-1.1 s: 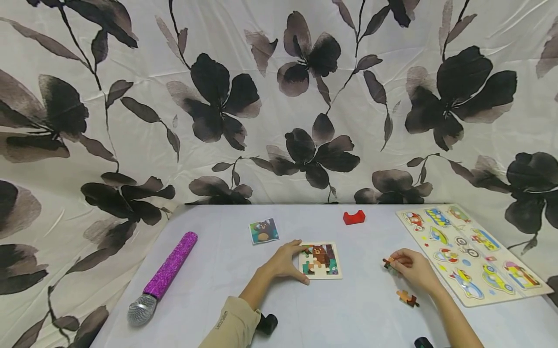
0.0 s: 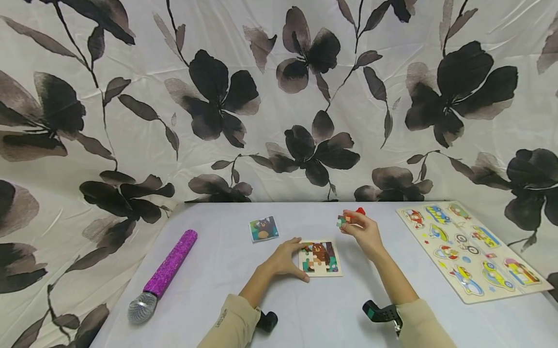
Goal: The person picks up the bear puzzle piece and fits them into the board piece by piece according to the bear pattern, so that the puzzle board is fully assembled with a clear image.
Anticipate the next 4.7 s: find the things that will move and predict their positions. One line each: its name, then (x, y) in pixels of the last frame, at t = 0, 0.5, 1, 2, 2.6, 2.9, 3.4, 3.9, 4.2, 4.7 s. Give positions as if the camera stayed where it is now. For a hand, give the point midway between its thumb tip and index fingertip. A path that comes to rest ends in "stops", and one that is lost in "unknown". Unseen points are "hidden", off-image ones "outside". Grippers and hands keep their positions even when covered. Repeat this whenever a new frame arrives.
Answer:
green and brown bear puzzle edge piece: (343, 221) (335, 221) (333, 219) (336, 215) (336, 215) (332, 218) (320, 228) (308, 255) (308, 254) (320, 228)
right hand: (334, 217) (330, 218) (328, 217) (330, 214) (330, 214) (327, 217) (314, 222) (299, 248) (296, 251) (313, 224)

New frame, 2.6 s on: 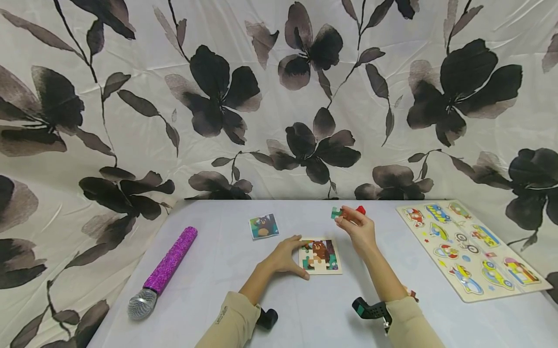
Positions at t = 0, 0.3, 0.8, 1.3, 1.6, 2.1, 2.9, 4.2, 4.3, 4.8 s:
green and brown bear puzzle edge piece: (337, 214) (332, 216) (320, 226) (308, 253) (308, 252) (321, 226) (319, 220) (307, 254) stops
right hand: (330, 212) (328, 215) (314, 221) (299, 246) (296, 248) (313, 222) (315, 217) (296, 255) stops

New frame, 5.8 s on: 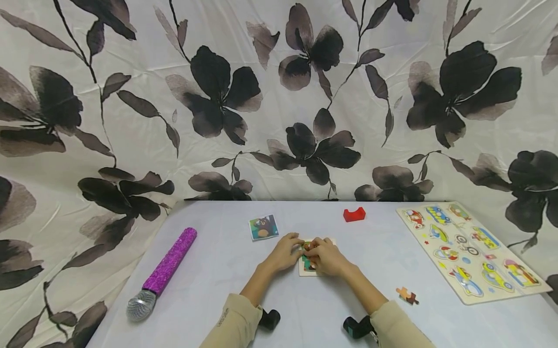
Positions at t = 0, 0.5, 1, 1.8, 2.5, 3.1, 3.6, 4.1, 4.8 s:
left hand: (296, 247) (298, 255) (298, 256) (299, 259) (303, 260) (304, 255) (304, 255) (305, 259) (308, 262)
right hand: (299, 256) (303, 256) (307, 257) (308, 258) (311, 255) (310, 252) (314, 254) stops

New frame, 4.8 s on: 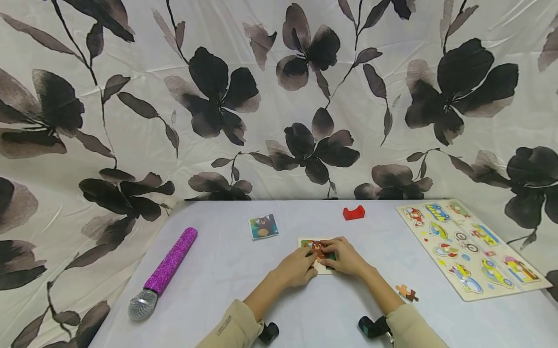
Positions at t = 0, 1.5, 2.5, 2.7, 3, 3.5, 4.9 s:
orange and brown bear belly puzzle piece: (407, 293) (407, 293) (407, 293) (407, 293) (406, 292) (402, 286) (341, 219)
right hand: (313, 254) (299, 271) (364, 266) (381, 278) (390, 292) (387, 289) (333, 217)

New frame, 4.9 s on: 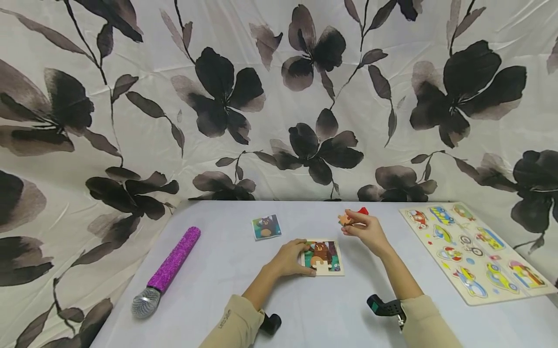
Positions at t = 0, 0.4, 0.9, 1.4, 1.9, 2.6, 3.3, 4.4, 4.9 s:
orange and brown bear belly puzzle piece: (344, 220) (337, 221) (335, 224) (324, 249) (320, 263) (338, 214) (320, 262) stops
right hand: (336, 218) (328, 216) (326, 218) (316, 243) (309, 261) (332, 210) (313, 257) (308, 266) (310, 267)

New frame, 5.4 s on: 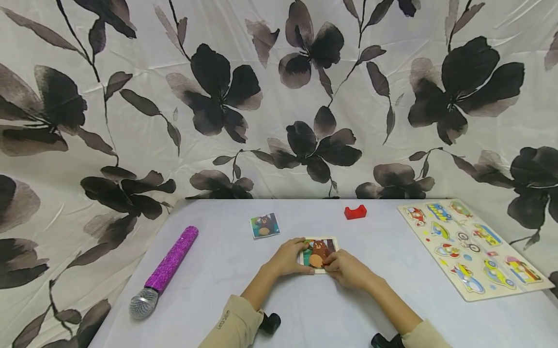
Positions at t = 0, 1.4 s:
right hand: (318, 270) (311, 252)

